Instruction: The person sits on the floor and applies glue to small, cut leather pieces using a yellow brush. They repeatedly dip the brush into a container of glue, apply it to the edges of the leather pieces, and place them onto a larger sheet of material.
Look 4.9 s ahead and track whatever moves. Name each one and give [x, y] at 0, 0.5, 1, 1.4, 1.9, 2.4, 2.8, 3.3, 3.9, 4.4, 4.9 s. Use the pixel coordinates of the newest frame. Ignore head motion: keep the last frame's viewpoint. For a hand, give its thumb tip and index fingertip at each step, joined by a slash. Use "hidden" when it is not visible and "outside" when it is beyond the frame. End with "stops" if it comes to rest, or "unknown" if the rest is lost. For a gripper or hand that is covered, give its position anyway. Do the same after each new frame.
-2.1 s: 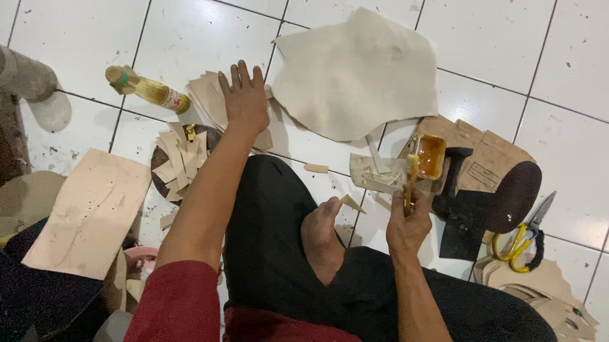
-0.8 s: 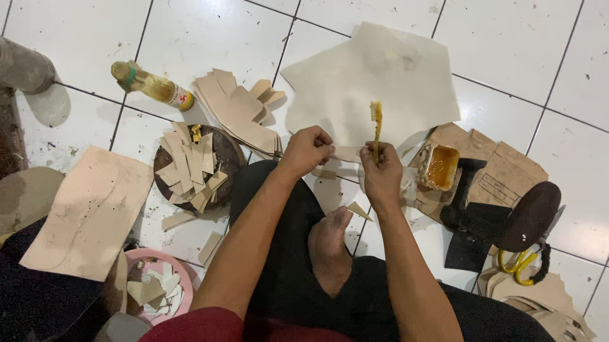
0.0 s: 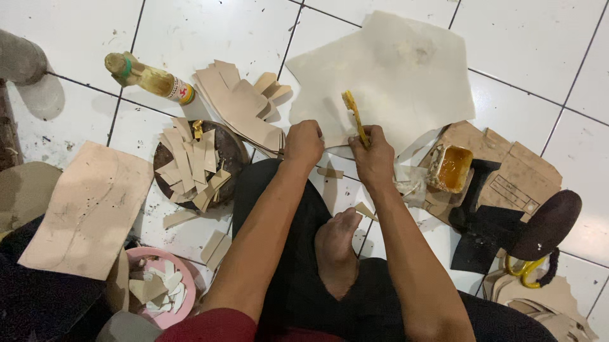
yellow glue brush: [357, 119] [363, 112] [377, 110] [430, 189] [461, 197] [426, 202] [433, 197] [441, 192] [576, 276] [562, 242] outside
glue-stained plastic pad: [407, 184] [407, 184] [407, 184] [407, 184] [425, 195] [428, 202] [412, 192] [415, 193] [416, 193] [420, 197] [416, 223]
iron shoe anvil: [516, 220] [516, 220] [516, 220] [516, 220] [516, 220] [516, 220] [516, 220] [516, 220] [516, 220] [520, 220] [564, 221]
square glue container: [451, 169] [451, 169] [451, 169] [451, 169] [451, 169] [451, 169] [451, 169] [451, 169] [451, 169] [451, 169] [488, 158]
brown cardboard sheet: [497, 175] [497, 175] [497, 175] [497, 175] [497, 175] [497, 175] [497, 175] [497, 175] [497, 175] [497, 175] [514, 176]
black rubber piece: [479, 246] [479, 246] [479, 246] [479, 246] [479, 246] [479, 246] [479, 246] [479, 246] [479, 246] [479, 246] [507, 252]
left hand: [319, 140]/[317, 136] [317, 138]/[312, 130] [319, 140]/[309, 128] [326, 128]/[322, 126] [384, 181]/[399, 166] [390, 199]/[374, 198] [374, 188]/[382, 176] [370, 188]/[377, 181] [371, 191]/[384, 178] [381, 188]/[388, 177] [386, 202]/[391, 205]
right hand: [354, 138]/[362, 130] [342, 136]/[370, 127] [362, 133]/[380, 127] [425, 214]/[431, 209] [445, 210]/[466, 205] [429, 210]/[438, 197] [424, 212]/[426, 203] [435, 212]/[449, 204] [539, 256]/outside [526, 229]/[542, 236] [571, 227]/[587, 226]

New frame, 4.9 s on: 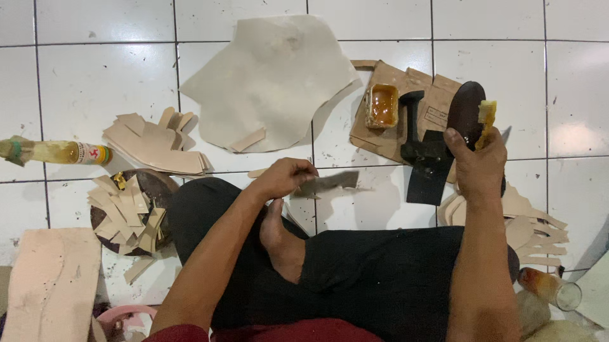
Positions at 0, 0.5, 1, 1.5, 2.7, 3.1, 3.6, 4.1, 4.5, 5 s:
yellow glue brush: [486, 123] [464, 157] [398, 118] [384, 124] [395, 122] [393, 122] [415, 101] [412, 131] [383, 144] [383, 146]
left hand: [310, 177]/[316, 178] [304, 166]/[303, 156] [299, 168]/[296, 160] [295, 166]/[292, 161] [277, 171]/[279, 167] [282, 170]/[281, 167] [283, 169]/[282, 166] [262, 185]/[263, 177] [124, 237]/[121, 229] [119, 230]/[111, 229]
right hand: [449, 132]/[464, 127] [447, 180]/[467, 175] [401, 134]/[406, 132] [393, 142]/[399, 138] [403, 147]/[406, 140] [400, 144]/[404, 139] [422, 132]/[426, 124] [411, 163]/[417, 154] [386, 172]/[390, 167] [383, 171]/[387, 167]

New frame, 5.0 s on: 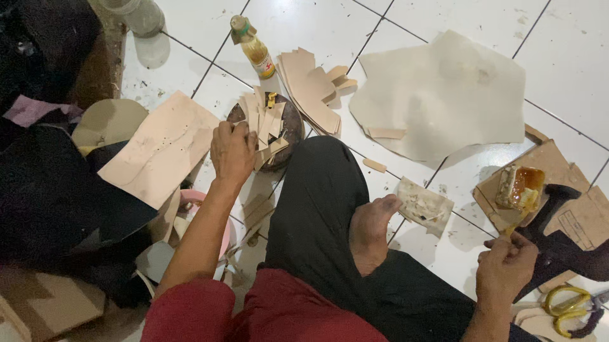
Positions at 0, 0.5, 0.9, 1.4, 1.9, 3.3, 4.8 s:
yellow glue brush: [521, 215] [518, 218] [442, 197] [466, 188] [475, 189] [481, 214] [449, 205]
small tan leather strip: hidden [248, 118] [396, 155] [412, 175] [406, 173] [448, 191] [445, 190]
glue-stained plastic pad: [424, 206] [424, 206] [425, 201] [427, 200] [423, 201] [459, 196] [459, 196]
left hand: [251, 135]/[246, 129] [247, 121]/[241, 117] [387, 159]/[392, 152] [418, 166]/[416, 170] [410, 177]/[407, 166] [436, 195]/[442, 189] [428, 187]/[423, 183]
right hand: [506, 236]/[509, 236] [501, 248]/[510, 241] [434, 216]/[429, 219] [457, 205]/[446, 211] [442, 209]/[455, 212] [472, 231]/[462, 230] [449, 222]/[442, 229]

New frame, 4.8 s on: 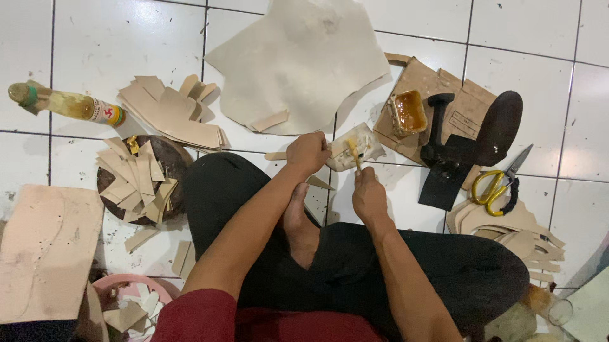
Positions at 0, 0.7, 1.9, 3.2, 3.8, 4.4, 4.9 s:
yellow glue brush: [356, 157] [338, 168] [381, 154] [342, 165] [390, 156] [365, 150] [343, 148]
left hand: [327, 152]/[322, 151] [323, 149]/[319, 148] [322, 148]/[319, 149] [321, 148]/[319, 149] [326, 151]/[324, 148] [331, 157]/[330, 151] [351, 161]/[350, 152]
right hand: [362, 172]/[361, 180] [347, 184]/[349, 192] [382, 175]/[383, 179] [352, 182]/[355, 190] [381, 175]/[380, 185] [352, 167]/[359, 159] [350, 165]/[353, 161]

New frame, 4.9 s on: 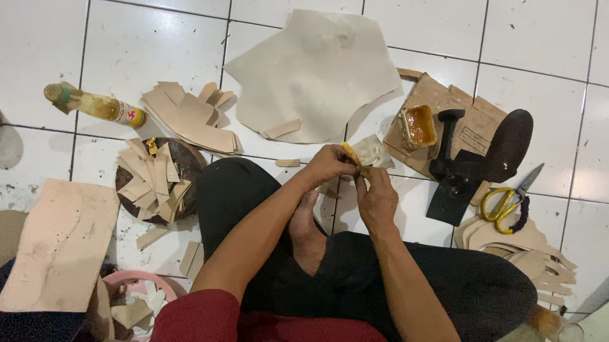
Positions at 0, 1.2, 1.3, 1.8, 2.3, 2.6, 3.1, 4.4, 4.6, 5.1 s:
yellow glue brush: [354, 159] [289, 95] [288, 98] [288, 100] [286, 96] [286, 90] [301, 86] [432, 142] [424, 140] [435, 149]
small tan leather strip: [350, 162] [278, 120] stops
small tan leather strip: hidden hidden hidden hidden hidden hidden hidden hidden [149, 159] [299, 142]
left hand: [361, 172]/[361, 164] [263, 125]/[263, 121] [261, 124]/[261, 121] [256, 124]/[255, 121] [256, 124]/[253, 121] [257, 125]/[250, 118] [259, 126]/[253, 116] [157, 167]/[152, 163] [145, 165]/[138, 165] [295, 156]/[292, 141]
right hand: [360, 176]/[363, 172] [288, 113]/[291, 117] [287, 114]/[292, 119] [287, 116]/[291, 120] [286, 114]/[296, 115] [268, 118]/[297, 108] [291, 109]/[311, 103] [433, 168]/[435, 168] [427, 161]/[431, 155] [444, 178]/[449, 178]

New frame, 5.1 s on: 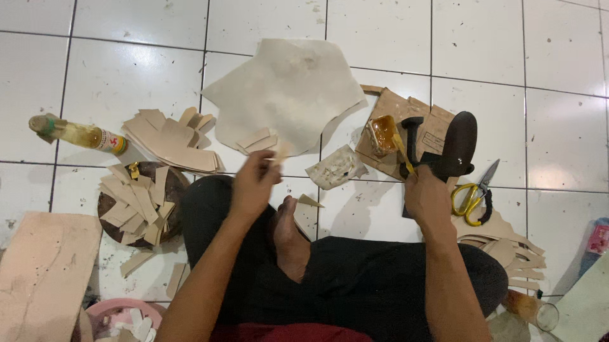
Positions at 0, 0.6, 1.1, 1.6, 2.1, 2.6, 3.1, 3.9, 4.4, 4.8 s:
yellow glue brush: [402, 152] [368, 176] [347, 173] [334, 180] [346, 177] [332, 178] [333, 183] [360, 174] [330, 183] [356, 171]
small tan leather strip: [279, 155] [332, 163] stops
left hand: [277, 168]/[273, 155] [324, 175]/[324, 167] [323, 171]/[321, 168] [313, 168]/[317, 166] [312, 169]/[317, 169] [310, 168]/[314, 163] stops
right hand: [414, 177]/[418, 178] [374, 198]/[367, 196] [354, 190]/[354, 192] [345, 198]/[345, 201] [355, 192]/[355, 196] [345, 195]/[346, 199] [345, 201]/[345, 205] [366, 196]/[366, 199] [343, 199]/[344, 204] [363, 190]/[365, 194]

